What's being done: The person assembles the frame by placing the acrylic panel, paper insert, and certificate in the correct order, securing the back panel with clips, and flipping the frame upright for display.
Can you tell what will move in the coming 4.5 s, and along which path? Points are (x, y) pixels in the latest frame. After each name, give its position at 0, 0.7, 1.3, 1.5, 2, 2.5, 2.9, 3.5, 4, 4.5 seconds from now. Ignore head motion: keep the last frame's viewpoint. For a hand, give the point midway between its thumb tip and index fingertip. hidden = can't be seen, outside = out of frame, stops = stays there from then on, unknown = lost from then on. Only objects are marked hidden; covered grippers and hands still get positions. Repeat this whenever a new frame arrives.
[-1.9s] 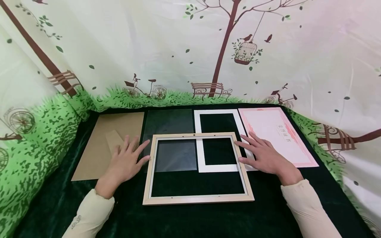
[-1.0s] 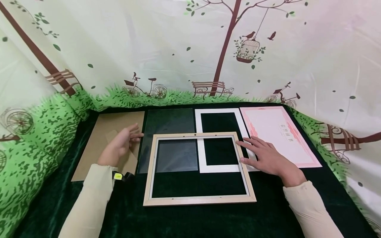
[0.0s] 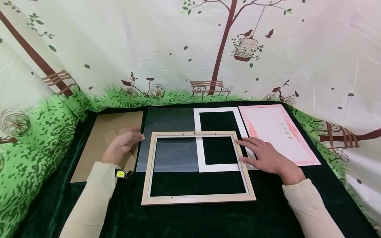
clear acrylic panel: (168, 138) (169, 139) (165, 139) (163, 140) (153, 140) (137, 139) (125, 139) (111, 142) (103, 144) (103, 144)
left hand: (142, 131) (145, 134) (140, 132) (138, 133) (127, 131) (110, 129) (94, 126) (75, 126) (64, 128) (58, 128)

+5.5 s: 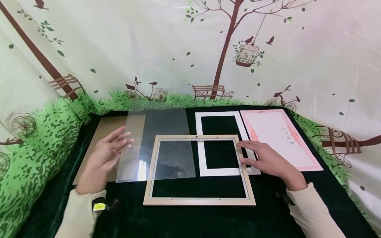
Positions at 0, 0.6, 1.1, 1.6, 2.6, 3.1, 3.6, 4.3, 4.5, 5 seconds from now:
wooden picture frame: (198, 169) (198, 169) (198, 169) (198, 168) (197, 157) stops
clear acrylic panel: (157, 143) (186, 145) (185, 142) (180, 138) (189, 140) (191, 139) (194, 140) (201, 138) (202, 140) (199, 133)
left hand: (126, 133) (156, 140) (155, 140) (148, 138) (160, 146) (167, 148) (160, 138) (159, 139) (162, 141) (158, 139)
right hand: (242, 153) (229, 147) (225, 156) (243, 153) (235, 145) (235, 141) (242, 137) (251, 132) (254, 130) (247, 136)

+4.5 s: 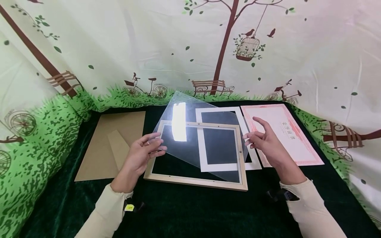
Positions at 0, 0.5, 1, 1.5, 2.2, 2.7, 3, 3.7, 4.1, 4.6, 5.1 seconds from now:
clear acrylic panel: (202, 136) (200, 129) (201, 128) (201, 130) (204, 141) (202, 149) (200, 150) (198, 152) stops
left hand: (162, 137) (158, 135) (161, 136) (160, 137) (161, 145) (158, 153) (158, 154) (157, 156) (158, 156) (155, 153) (155, 154)
right hand: (255, 125) (247, 131) (251, 131) (250, 131) (252, 132) (247, 138) (244, 140) (242, 143) (242, 143) (240, 142) (238, 145)

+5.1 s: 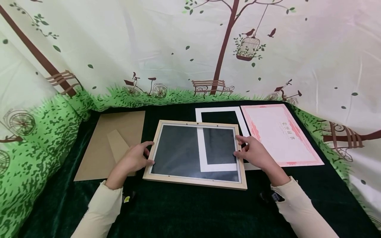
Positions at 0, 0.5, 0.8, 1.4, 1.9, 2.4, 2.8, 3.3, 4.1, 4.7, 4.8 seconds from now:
wooden picture frame: (197, 153) (196, 152) (196, 149) (194, 148) (193, 146) (193, 144) (195, 144) (193, 145) (188, 145) stops
clear acrylic panel: (197, 153) (196, 152) (196, 149) (194, 148) (193, 146) (193, 144) (195, 144) (193, 145) (188, 145) stops
left hand: (155, 154) (155, 149) (157, 141) (181, 169) (173, 161) (171, 162) (172, 161) (165, 154) (160, 152) stops
right hand: (238, 145) (240, 144) (241, 146) (242, 142) (241, 146) (241, 145) (242, 147) (237, 154) (249, 148) (255, 142) (255, 138)

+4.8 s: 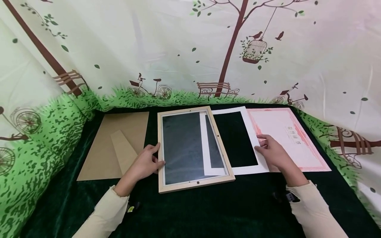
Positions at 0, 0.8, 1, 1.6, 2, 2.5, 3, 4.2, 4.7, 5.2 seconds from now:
wooden picture frame: (192, 147) (192, 147) (192, 146) (193, 147) (199, 144) (208, 143) stops
clear acrylic panel: (192, 147) (192, 147) (192, 147) (192, 147) (199, 144) (208, 143) stops
white paper mat insert: (232, 139) (240, 138) (246, 137) (263, 130) (258, 128) (246, 130) (228, 138) (213, 141) (208, 141) (208, 142)
left hand: (163, 153) (163, 152) (163, 153) (163, 152) (172, 148) (180, 146) stops
right hand: (260, 142) (269, 135) (273, 134) (294, 130) (292, 129) (280, 130) (260, 134) (245, 142) (241, 145) (238, 146)

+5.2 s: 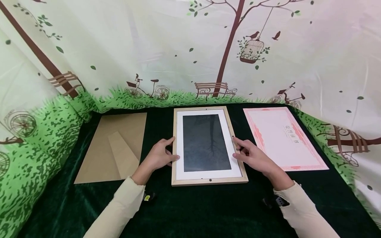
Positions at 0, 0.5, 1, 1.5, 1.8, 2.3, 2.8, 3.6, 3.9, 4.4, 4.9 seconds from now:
pink certificate: (283, 138) (283, 138) (283, 138) (283, 138) (283, 138) (283, 138) (281, 139) (280, 135) (281, 133) (279, 130) (272, 131)
left hand: (179, 148) (186, 160) (185, 160) (185, 160) (185, 161) (185, 160) stops
right hand: (237, 146) (235, 158) (266, 142) (305, 147) (306, 150) (309, 149) (317, 143) (313, 135) (317, 132) (307, 129) (294, 128)

